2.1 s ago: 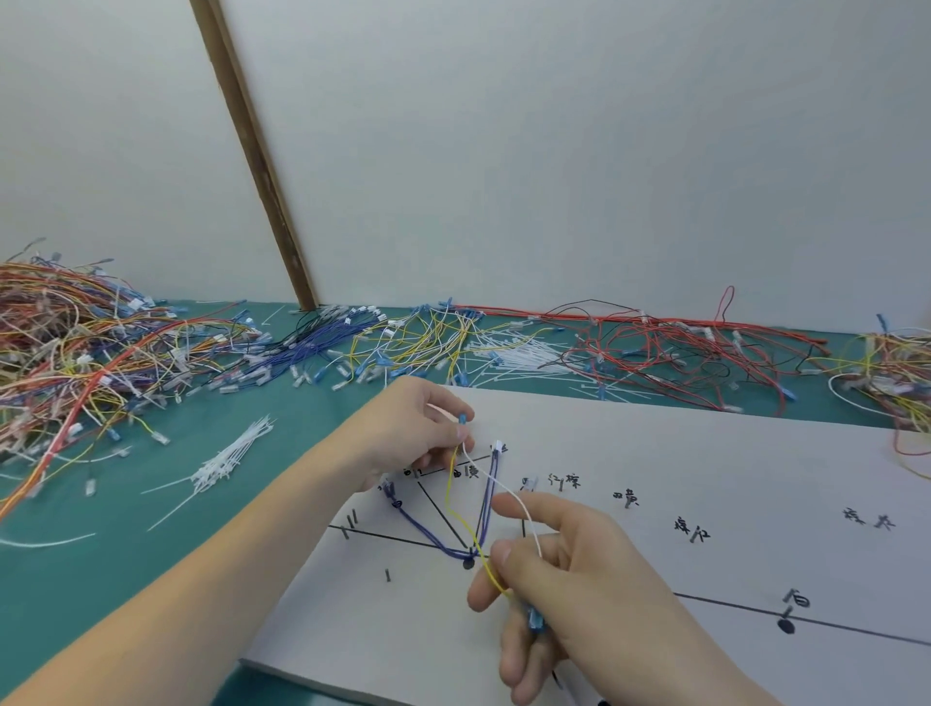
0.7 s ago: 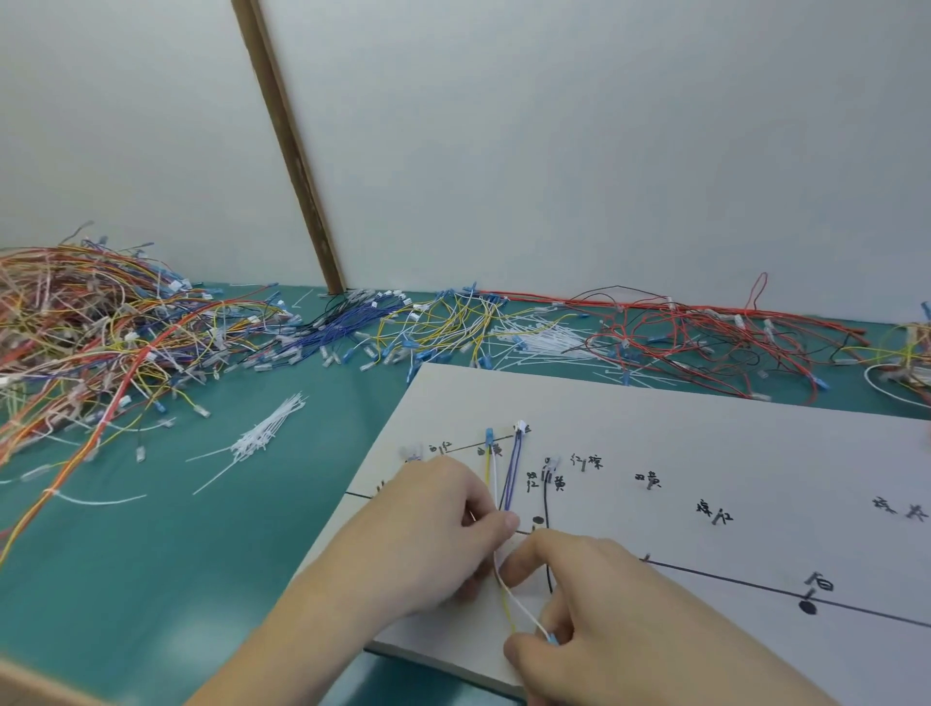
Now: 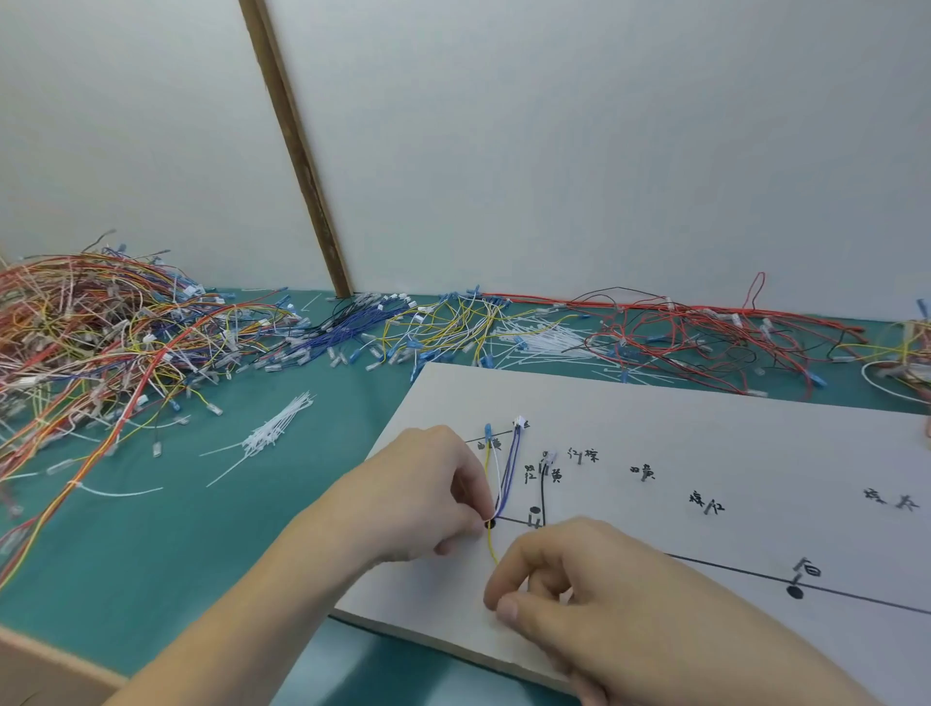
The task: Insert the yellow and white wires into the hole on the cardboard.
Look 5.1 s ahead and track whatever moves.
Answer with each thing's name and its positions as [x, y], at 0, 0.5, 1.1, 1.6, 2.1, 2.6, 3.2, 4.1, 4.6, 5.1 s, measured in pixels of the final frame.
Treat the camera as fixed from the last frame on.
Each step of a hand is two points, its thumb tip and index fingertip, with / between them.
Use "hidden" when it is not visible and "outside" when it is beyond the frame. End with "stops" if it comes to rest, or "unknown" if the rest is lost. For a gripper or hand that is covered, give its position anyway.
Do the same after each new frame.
yellow and white wire pair: [490, 509] [512, 514] [523, 516] [534, 529] [506, 505] [507, 505] [514, 524] [458, 509] [460, 503] [461, 494]
left hand: [467, 516]/[478, 519] [470, 501]/[514, 498] [462, 504]/[514, 503] [456, 513]/[532, 507] [462, 506]/[528, 486] [460, 510]/[530, 490] [464, 507]/[504, 515] [398, 472]/[409, 469] [400, 462]/[402, 470] [415, 449]/[425, 447]
right hand: [496, 592]/[487, 596] [577, 486]/[587, 508] [566, 462]/[580, 485] [567, 477]/[583, 487] [530, 456]/[535, 450] [551, 457]/[550, 460] [551, 450]/[540, 456] [458, 506]/[443, 509] [463, 502]/[455, 503] [458, 496]/[455, 497]

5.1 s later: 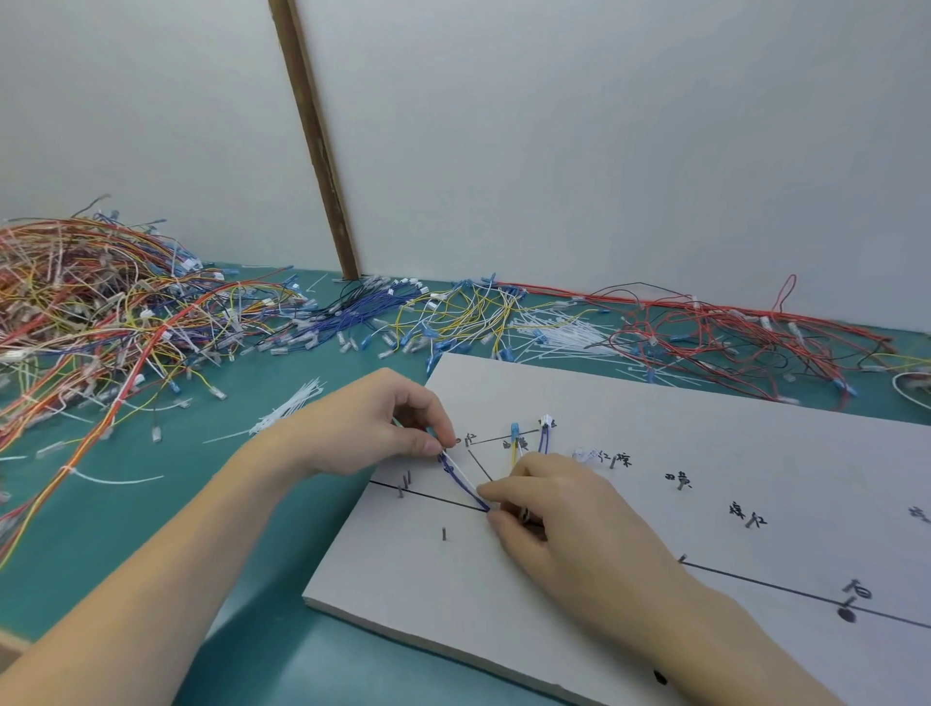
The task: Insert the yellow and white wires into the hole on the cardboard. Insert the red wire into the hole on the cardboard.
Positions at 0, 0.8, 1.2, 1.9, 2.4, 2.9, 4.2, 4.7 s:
yellow and white wire pair: [480, 492] [478, 494] [477, 494] [528, 498] stops
left hand: [439, 446]/[451, 444] [441, 443]/[450, 445] [441, 437]/[460, 453] [444, 390]/[459, 387] [432, 392]/[448, 386] stops
right hand: [490, 499]/[483, 499] [489, 507]/[474, 500] [494, 504]/[487, 522] [578, 381]/[563, 388] [549, 285]/[540, 288] [548, 284]/[544, 281] [540, 288]/[538, 290] [529, 290]/[521, 294]

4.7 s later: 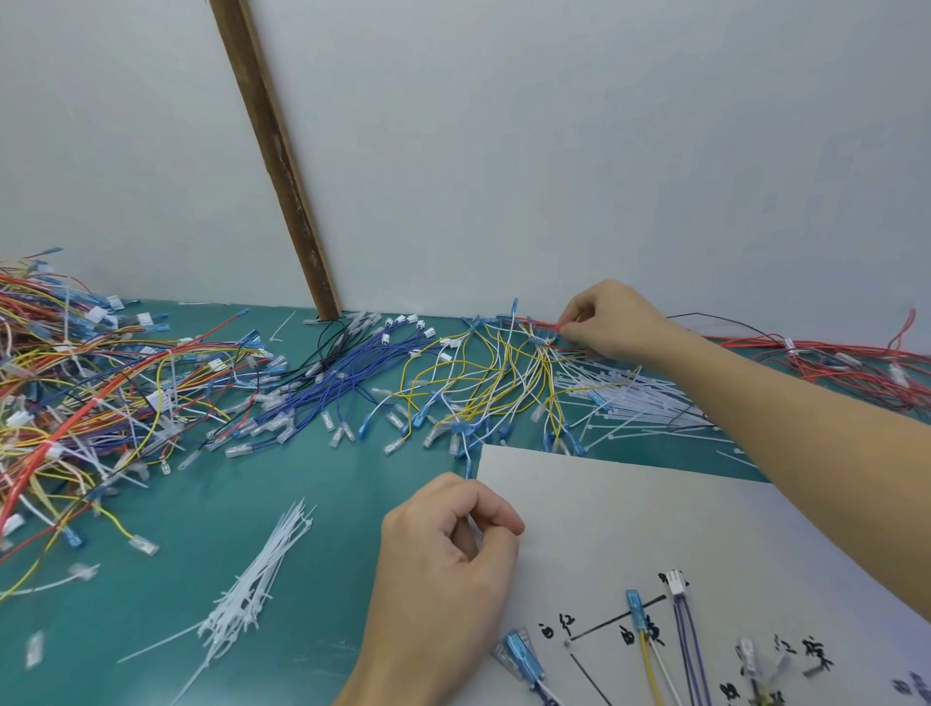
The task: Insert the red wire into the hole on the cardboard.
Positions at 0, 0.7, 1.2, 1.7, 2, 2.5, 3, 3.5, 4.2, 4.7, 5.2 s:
long red wire with blue connector: [560, 326] [580, 197] outside [658, 543] [745, 556] [857, 284] hidden hidden hidden hidden hidden
left hand: [496, 533]/[525, 532] [497, 533]/[524, 530] [492, 530]/[524, 520] [568, 549]/[573, 493] [425, 444]/[450, 471] [283, 424]/[312, 443] unknown
right hand: [571, 330]/[563, 337] [600, 204]/[585, 202] outside [693, 544]/[653, 529] [794, 608]/[805, 628] outside unknown

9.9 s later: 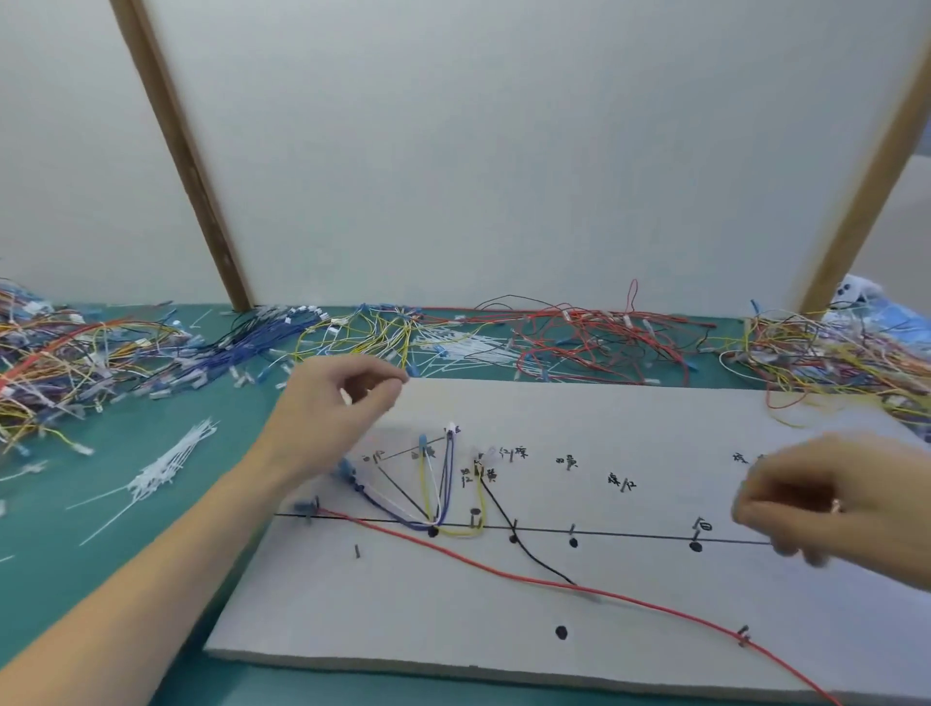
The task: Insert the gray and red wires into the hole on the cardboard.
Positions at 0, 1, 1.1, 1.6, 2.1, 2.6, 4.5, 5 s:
gray and red wire pair: hidden [524, 304] [533, 264] [587, 176] [598, 388] [477, 344] hidden hidden

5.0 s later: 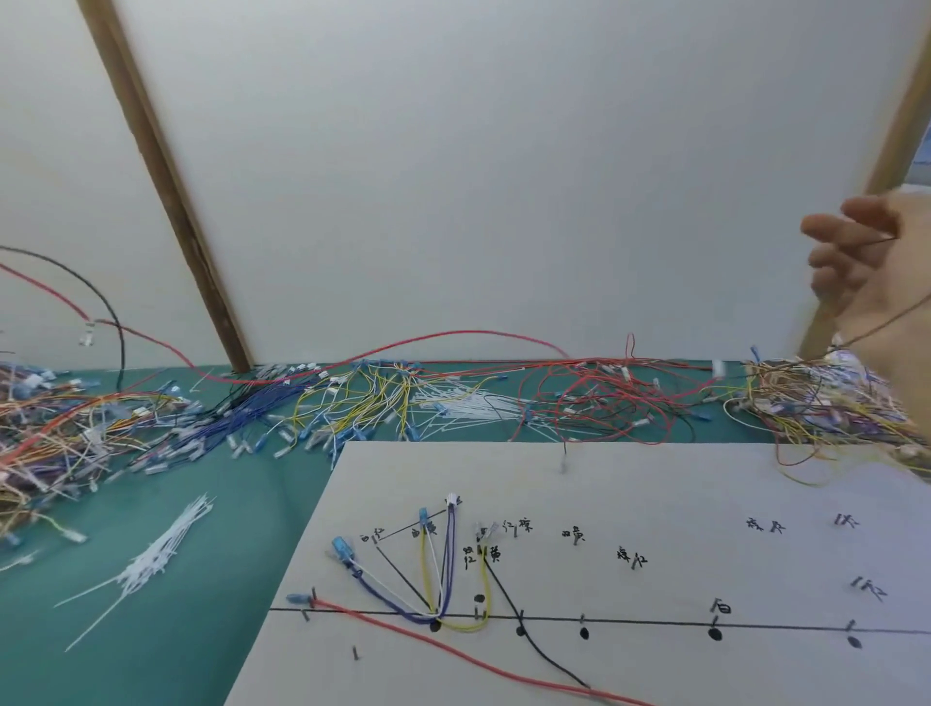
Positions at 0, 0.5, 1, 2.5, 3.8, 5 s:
gray and red wire pair: hidden hidden hidden [497, 663] [488, 686] outside

